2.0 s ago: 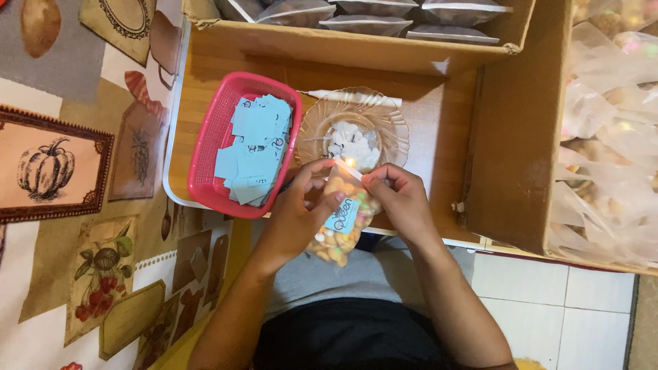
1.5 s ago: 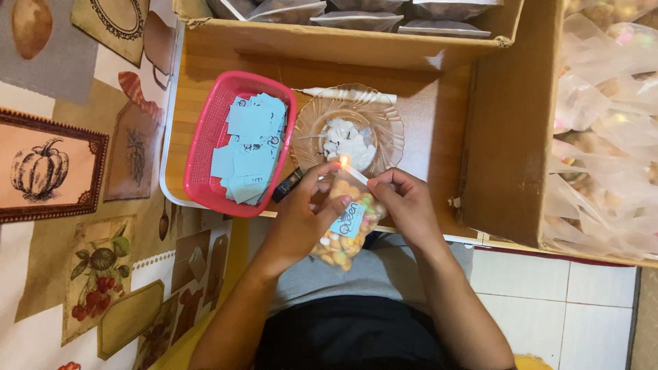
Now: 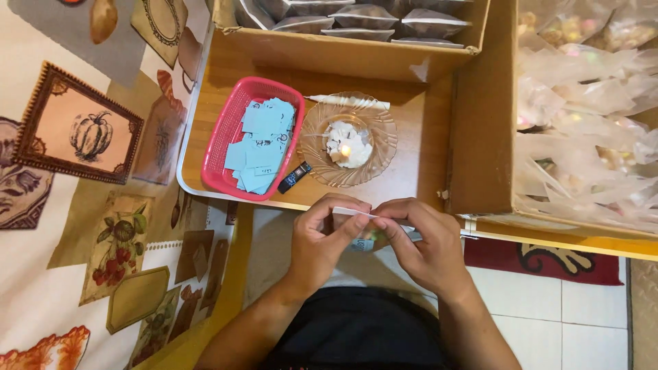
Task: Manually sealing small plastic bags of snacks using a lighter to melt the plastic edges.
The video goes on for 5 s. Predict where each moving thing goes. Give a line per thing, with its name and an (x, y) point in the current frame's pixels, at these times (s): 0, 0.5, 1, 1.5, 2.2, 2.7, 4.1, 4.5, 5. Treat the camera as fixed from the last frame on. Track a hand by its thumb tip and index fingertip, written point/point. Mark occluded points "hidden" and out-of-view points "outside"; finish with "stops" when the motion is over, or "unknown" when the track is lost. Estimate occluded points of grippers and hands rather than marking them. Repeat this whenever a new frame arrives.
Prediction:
clear snack bag with blue label: (362, 230) (365, 238) (367, 232) (360, 231) (370, 216) (364, 196) (349, 195) (355, 187) (354, 191)
left hand: (368, 216)/(366, 211) (353, 218)/(353, 217) (360, 218)/(352, 206) (351, 211)/(349, 213) (333, 198)/(336, 198) (321, 184)/(325, 192) (307, 195)/(307, 203) (315, 183)/(315, 189) (312, 191)/(311, 198)
right hand: (376, 217)/(375, 218) (383, 223)/(381, 224) (386, 215)/(382, 219) (375, 213)/(381, 212) (392, 168)/(389, 169) (372, 159)/(367, 161) (352, 158)/(344, 164) (362, 149)/(356, 154) (357, 154)/(352, 160)

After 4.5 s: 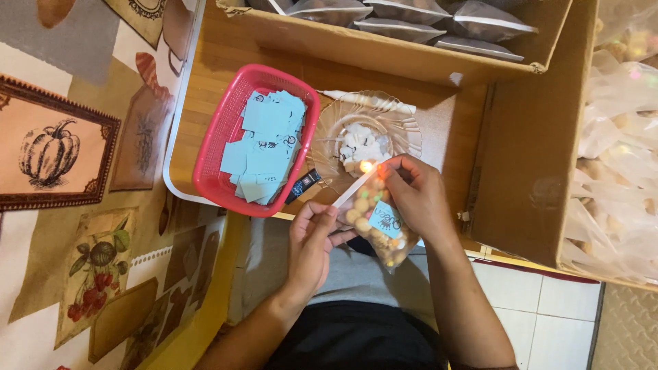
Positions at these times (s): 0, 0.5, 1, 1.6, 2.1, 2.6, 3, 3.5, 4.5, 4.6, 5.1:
clear snack bag with blue label: (377, 216) (376, 219) (377, 217) (389, 204) (384, 208) (370, 226) (367, 243) (382, 300) stops
left hand: (332, 208)/(331, 213) (326, 215)/(324, 221) (329, 210)/(330, 217) (343, 190)/(342, 196) (336, 196)/(336, 202) (320, 220)/(321, 225) (341, 235)/(338, 224) (361, 292)/(363, 285) (369, 299)/(374, 291) (370, 299)/(375, 291) (376, 294)/(378, 288)
right hand: (388, 171)/(380, 175) (382, 176)/(375, 182) (388, 173)/(380, 177) (400, 156)/(393, 161) (393, 161)/(386, 164) (380, 179)/(374, 185) (391, 199)/(383, 202) (410, 286)/(416, 276) (395, 303)/(440, 227) (401, 293)/(433, 231) (395, 286)/(397, 280)

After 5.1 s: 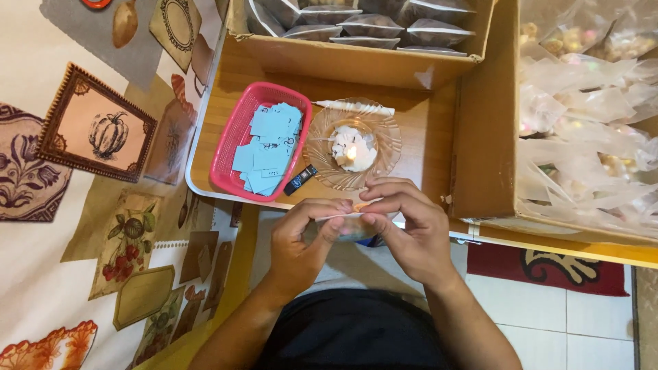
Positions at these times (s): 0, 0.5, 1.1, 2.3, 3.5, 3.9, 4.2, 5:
clear snack bag with blue label: (354, 225) (356, 223) (346, 204) (334, 180) (349, 195) (339, 184) (333, 180) (331, 194)
left hand: (344, 216)/(347, 214) (353, 210)/(359, 208) (353, 192)/(348, 176) (343, 163)/(333, 136) (365, 176)/(353, 148) (350, 164)/(338, 139) (339, 162)/(327, 136) (334, 209)/(314, 156)
right hand: (362, 215)/(363, 209) (365, 212)/(364, 206) (368, 179)/(370, 177) (362, 165)/(357, 171) (381, 180)/(376, 184) (370, 169)/(364, 171) (362, 164)/(357, 167) (368, 188)/(369, 183)

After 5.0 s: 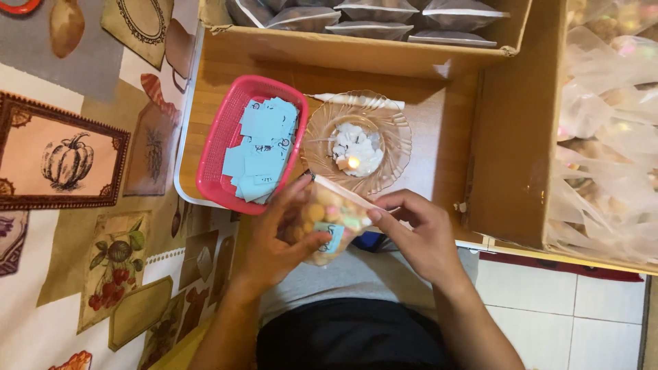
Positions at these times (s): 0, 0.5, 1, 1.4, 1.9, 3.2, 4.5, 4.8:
clear snack bag with blue label: (329, 222) (361, 262) (370, 275) (367, 282) (365, 278) (358, 275) (359, 267) (358, 265)
left hand: (332, 242)/(309, 178) (344, 242)/(338, 214) (353, 271)/(346, 265) (358, 283)/(351, 277) (355, 280)/(352, 274) (350, 276)/(351, 274) (339, 259)/(338, 252) (350, 263)/(340, 258)
right hand: (372, 213)/(374, 206) (394, 264)/(393, 266) (412, 279)/(406, 274) (387, 281)/(387, 277) (385, 281)/(403, 252) (363, 275)/(360, 266) (383, 256)/(378, 256) (379, 254)/(387, 255)

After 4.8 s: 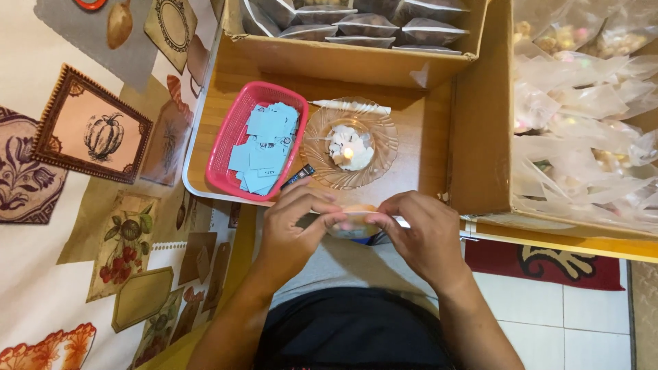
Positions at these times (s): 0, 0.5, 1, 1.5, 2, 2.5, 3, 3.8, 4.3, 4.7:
clear snack bag with blue label: (355, 221) (364, 217) (364, 217) (367, 217) (359, 228) (339, 212) (336, 188) (344, 188) stops
left hand: (348, 216)/(339, 213) (363, 227)/(359, 212) (352, 219)/(343, 217) (341, 218)/(332, 218) (346, 220)/(344, 219) (320, 166)/(331, 167) (346, 173)/(334, 149) (356, 172)/(343, 147) (350, 170)/(336, 148) (352, 172)/(337, 147)
right hand: (373, 213)/(379, 214) (373, 217)/(368, 219) (388, 215)/(383, 218) (397, 216)/(391, 215) (375, 232)/(372, 217) (359, 183)/(358, 185) (354, 166)/(351, 168) (366, 166)/(360, 168) stops

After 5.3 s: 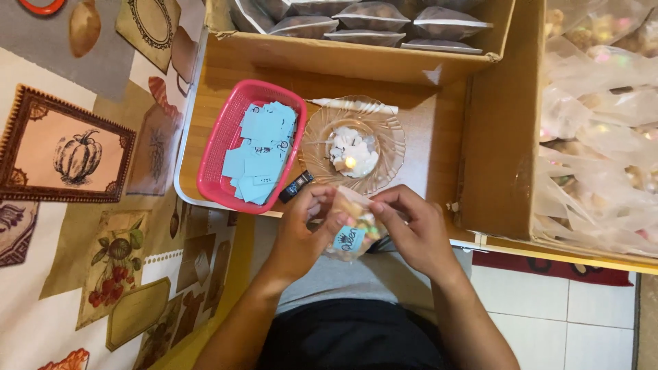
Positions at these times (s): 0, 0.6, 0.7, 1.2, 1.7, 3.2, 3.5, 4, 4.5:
clear snack bag with blue label: (351, 224) (367, 262) (372, 265) (384, 264) (373, 254) (367, 253) (366, 262) (370, 264) (372, 259)
left hand: (351, 214)/(341, 194) (366, 245)/(358, 243) (370, 254)/(364, 252) (375, 260)/(368, 256) (374, 255)/(369, 251) (360, 256)/(347, 251) (347, 255)/(337, 250) (335, 249)/(328, 250) (361, 250)/(360, 250)
right hand: (373, 206)/(371, 203) (385, 254)/(385, 247) (384, 257)/(383, 254) (382, 264)/(403, 227) (376, 252)/(378, 251) (388, 248)/(393, 252) (404, 255)/(398, 256) (410, 252)/(407, 252) (393, 234)/(392, 224)

